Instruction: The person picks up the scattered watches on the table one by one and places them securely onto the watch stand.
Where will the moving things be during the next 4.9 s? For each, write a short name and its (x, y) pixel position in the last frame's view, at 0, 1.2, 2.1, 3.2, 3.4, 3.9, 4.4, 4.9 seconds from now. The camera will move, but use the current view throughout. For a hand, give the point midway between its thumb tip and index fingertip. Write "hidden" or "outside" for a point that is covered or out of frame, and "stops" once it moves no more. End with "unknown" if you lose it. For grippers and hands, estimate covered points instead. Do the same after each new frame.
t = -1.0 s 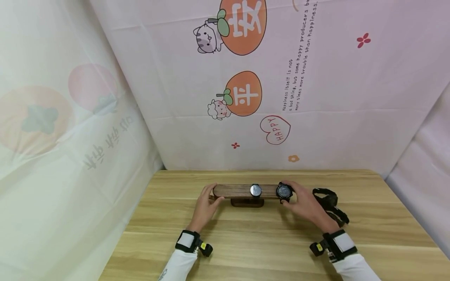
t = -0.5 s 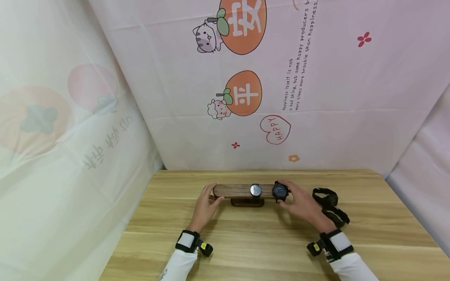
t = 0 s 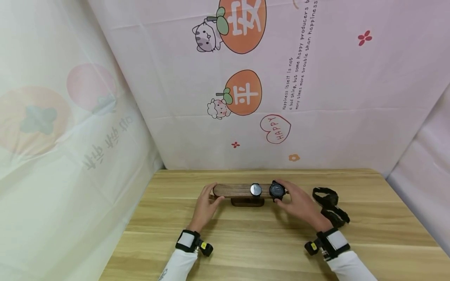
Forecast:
black watch with dark blue dial: (277, 190) (269, 188) stops
black digital sports watch: (335, 216) (335, 216) (335, 216) (335, 216) (335, 216) (332, 218) (330, 220) (321, 222)
left hand: (225, 190) (225, 189) (225, 189) (218, 200) (224, 207) (241, 222) (248, 227) (252, 228)
right hand: (280, 190) (273, 189) (271, 189) (298, 204) (309, 210) (334, 219) (339, 222) (328, 223)

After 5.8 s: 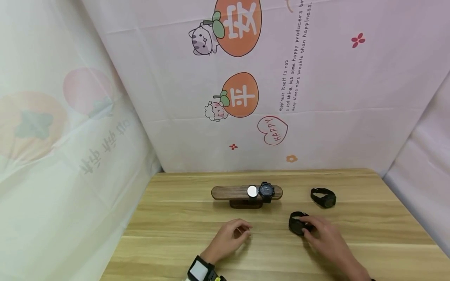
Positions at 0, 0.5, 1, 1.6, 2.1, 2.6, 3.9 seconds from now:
black digital sports watch: (299, 223) (289, 224) (281, 225) (271, 226) (266, 227) (265, 225) (262, 221)
left hand: (256, 230) (261, 230) (262, 228) (263, 226) (265, 226) (266, 225) (261, 223)
right hand: (305, 225) (297, 225) (289, 223) (279, 221) (274, 221) (272, 220) (268, 223)

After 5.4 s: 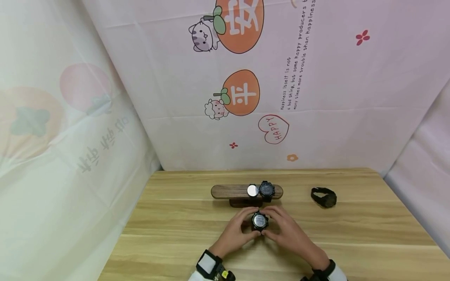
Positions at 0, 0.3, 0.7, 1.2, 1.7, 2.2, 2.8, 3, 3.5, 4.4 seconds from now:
black digital sports watch: (259, 222) (259, 222) (259, 221) (257, 221) (253, 219) (250, 218) (239, 212) (235, 210) (228, 209) (220, 208)
left hand: (264, 220) (264, 221) (264, 220) (262, 220) (258, 219) (254, 217) (243, 211) (240, 210) (234, 209) (225, 208)
right hand: (265, 222) (265, 222) (264, 221) (268, 215) (285, 194) (282, 192) stops

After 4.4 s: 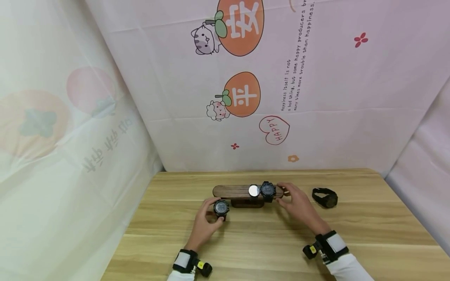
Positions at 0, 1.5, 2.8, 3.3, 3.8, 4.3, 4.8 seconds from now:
black digital sports watch: (221, 208) (212, 203) (210, 193) (213, 190) (214, 190) (217, 190) (219, 190)
left hand: (226, 208) (217, 202) (215, 193) (218, 189) (219, 189) (224, 190) (226, 190)

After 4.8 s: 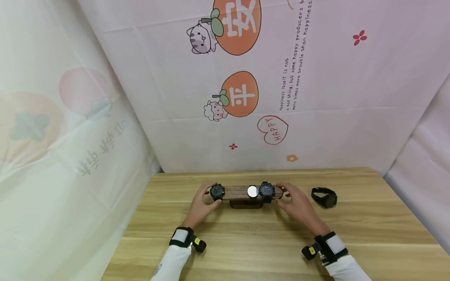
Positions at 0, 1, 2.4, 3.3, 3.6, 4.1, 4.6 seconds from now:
black digital sports watch: (217, 191) (227, 191) (236, 191) stops
left hand: (224, 191) (234, 192) (242, 192) (244, 193) (241, 189) (231, 195) (231, 205)
right hand: (281, 192) (281, 192) (281, 192) (282, 192) (281, 192) (290, 194) (313, 195)

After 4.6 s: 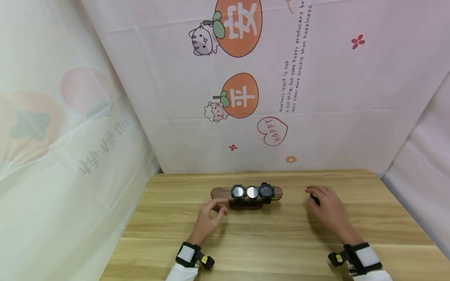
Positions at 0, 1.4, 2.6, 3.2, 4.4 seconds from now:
black watch with dark round face: (316, 199) (320, 200) (307, 204) (298, 207) (289, 213)
left hand: (231, 206) (236, 213) (239, 215) (242, 216) (253, 219)
right hand: (312, 196) (332, 201) (319, 205) (310, 207) (298, 209)

